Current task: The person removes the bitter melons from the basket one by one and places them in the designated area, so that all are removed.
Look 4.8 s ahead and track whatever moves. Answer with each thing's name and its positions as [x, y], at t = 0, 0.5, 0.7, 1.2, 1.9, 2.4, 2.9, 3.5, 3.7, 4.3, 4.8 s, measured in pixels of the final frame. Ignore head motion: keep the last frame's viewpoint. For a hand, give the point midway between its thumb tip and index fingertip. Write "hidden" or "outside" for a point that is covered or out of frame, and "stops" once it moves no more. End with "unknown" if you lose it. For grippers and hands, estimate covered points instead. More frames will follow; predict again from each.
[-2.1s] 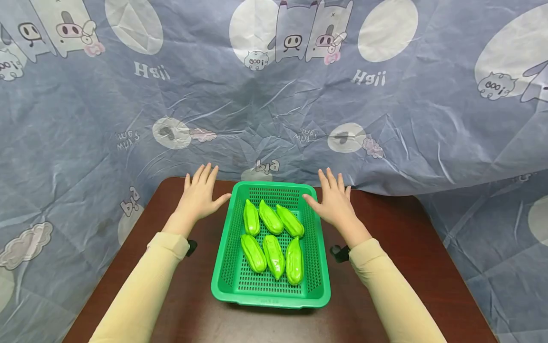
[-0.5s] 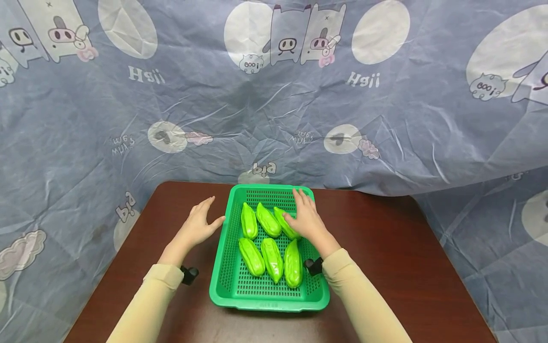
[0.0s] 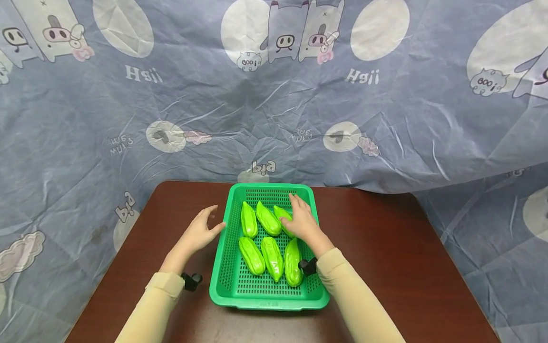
green bitter melon: [285, 220] [285, 220] [285, 220] [285, 220] [285, 219] [285, 218] [286, 217] [287, 213] [287, 211] [293, 201] [316, 193]
left hand: [227, 215] [227, 219] [227, 219] [228, 223] [229, 231] stops

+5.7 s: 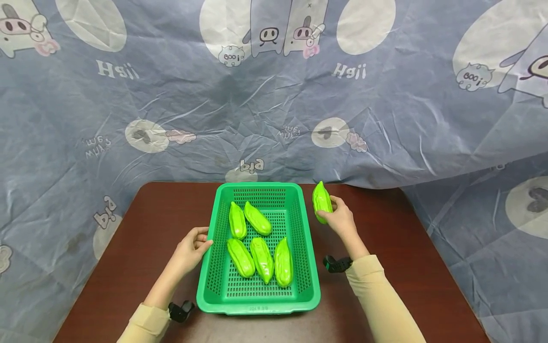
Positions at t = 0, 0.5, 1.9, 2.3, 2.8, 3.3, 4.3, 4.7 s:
green bitter melon: [322, 203] [321, 214] [320, 222] stops
right hand: [332, 204] [329, 215] [327, 221] [334, 206] [320, 193] [294, 191] [267, 211] [266, 219]

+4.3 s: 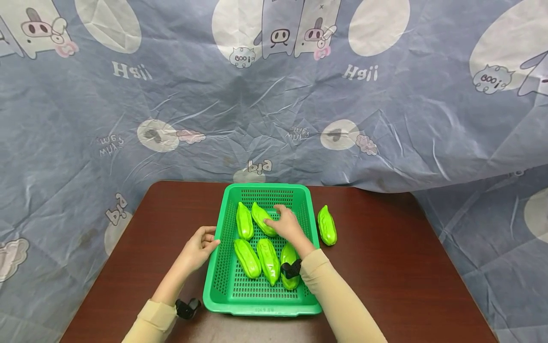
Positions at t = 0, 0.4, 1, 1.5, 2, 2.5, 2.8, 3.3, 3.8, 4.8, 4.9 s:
green bitter melon: [264, 220] [264, 220] [264, 220] [264, 219] [266, 211] [277, 200] [290, 193] [315, 189] [333, 193] [347, 214] [347, 215]
right hand: [275, 213] [273, 220] [274, 223] [273, 222] [276, 216] [288, 206] [302, 199] [327, 195] [344, 198] [359, 221] [359, 222]

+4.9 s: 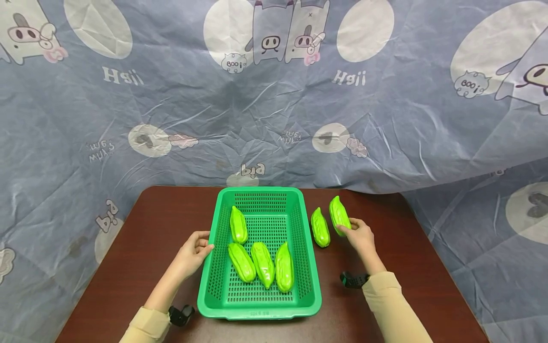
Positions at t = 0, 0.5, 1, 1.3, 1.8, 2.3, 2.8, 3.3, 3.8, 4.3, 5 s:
green bitter melon: [339, 216] [338, 225] stops
right hand: [351, 223] [350, 231] [348, 233] [347, 234] [347, 233] [347, 217] [330, 201] [305, 193] [284, 196] [263, 207] [249, 218]

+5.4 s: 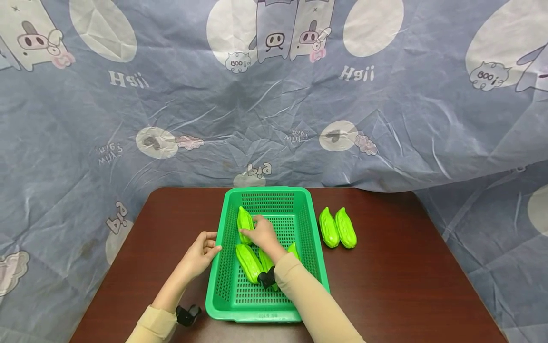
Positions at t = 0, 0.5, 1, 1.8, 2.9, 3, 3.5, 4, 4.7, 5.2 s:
green bitter melon: [245, 225] [246, 224] [246, 224] [249, 217] [273, 198] [278, 197] [296, 194] [310, 194] [331, 199] [353, 209]
right hand: [253, 224] [252, 228] [253, 229] [257, 221] [283, 201] [287, 200] [306, 199] [321, 198] [344, 202] [365, 212]

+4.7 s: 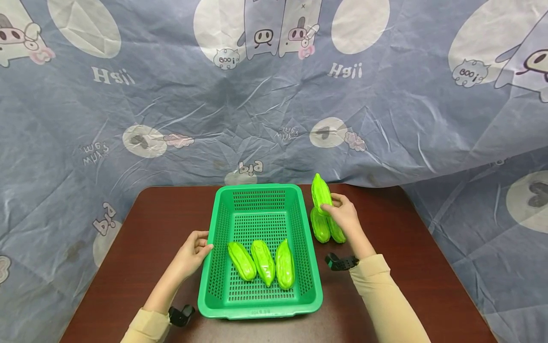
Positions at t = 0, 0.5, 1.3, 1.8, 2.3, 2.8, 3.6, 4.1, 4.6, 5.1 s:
green bitter melon: [321, 195] [342, 205] [352, 219] [352, 224] [351, 225] stops
right hand: [334, 199] [355, 208] [367, 224] [366, 229] [365, 229] [367, 228] [361, 210] [340, 204] [314, 211] [295, 222]

